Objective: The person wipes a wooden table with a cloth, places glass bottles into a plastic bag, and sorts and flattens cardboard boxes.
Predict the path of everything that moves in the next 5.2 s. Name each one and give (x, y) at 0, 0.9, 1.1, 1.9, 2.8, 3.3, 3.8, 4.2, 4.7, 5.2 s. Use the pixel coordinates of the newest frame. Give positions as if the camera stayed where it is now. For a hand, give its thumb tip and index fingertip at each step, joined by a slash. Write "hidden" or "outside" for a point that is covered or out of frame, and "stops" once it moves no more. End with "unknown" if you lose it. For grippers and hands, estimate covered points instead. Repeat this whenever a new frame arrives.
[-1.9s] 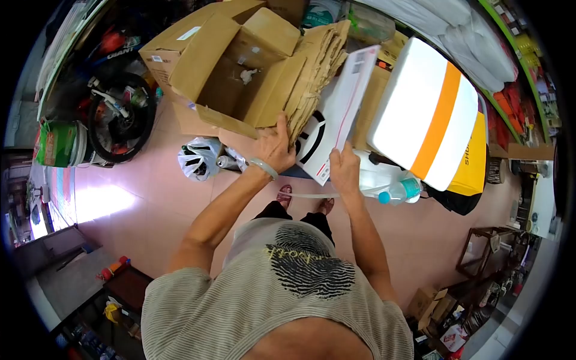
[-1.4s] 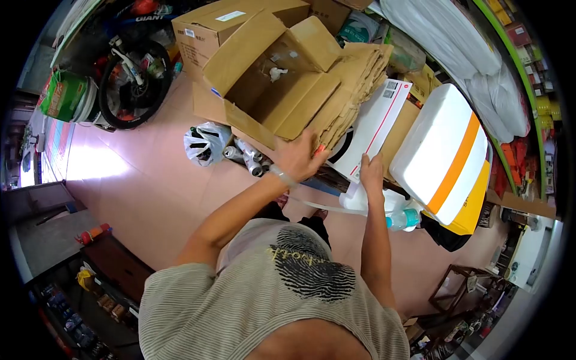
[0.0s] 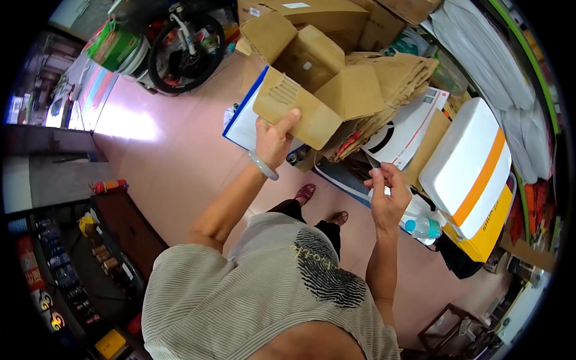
open cardboard box with blue and white exterior: (297, 88) (344, 143) (346, 184) (274, 196) (272, 195) (292, 211) (400, 110) (360, 50) (356, 53) (352, 51)
left hand: (297, 112)/(296, 100) (315, 200)/(308, 169) (298, 235)/(287, 201) (268, 247)/(261, 236) (272, 241)/(265, 231) (246, 257)/(232, 237) (297, 172)/(280, 140) (339, 74)/(315, 54) (316, 69)/(296, 58) (321, 70)/(298, 52)
right hand: (377, 172)/(382, 166) (388, 221)/(390, 219) (400, 227)/(398, 220) (329, 201)/(325, 195) (326, 200)/(323, 193) (343, 176)/(334, 177) (444, 130)/(420, 117) (380, 215)/(379, 210) (362, 261)/(365, 260) (347, 271)/(349, 272)

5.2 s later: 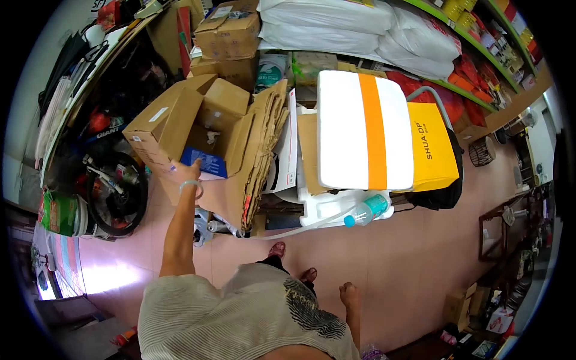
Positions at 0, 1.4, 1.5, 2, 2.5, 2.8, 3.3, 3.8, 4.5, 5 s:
open cardboard box with blue and white exterior: (205, 130) (214, 142) (231, 155) (368, 252) hidden hidden hidden hidden hidden hidden
left hand: (199, 159)/(176, 157) (198, 164)/(193, 142) (217, 171)/(216, 149) (386, 276)/(397, 276) (442, 265)/(447, 266) (472, 245)/(477, 246) (484, 240)/(488, 238) (436, 208)/(430, 204) (491, 190)/(489, 189) (494, 188)/(491, 186)
right hand: (341, 287)/(345, 286) (339, 295)/(341, 294) (340, 302)/(342, 302) (363, 335)/(361, 337) (378, 322)/(376, 324) (400, 321)/(399, 321) (416, 313)/(412, 317) (486, 265)/(484, 267) (471, 270)/(470, 271) (496, 254)/(494, 256)

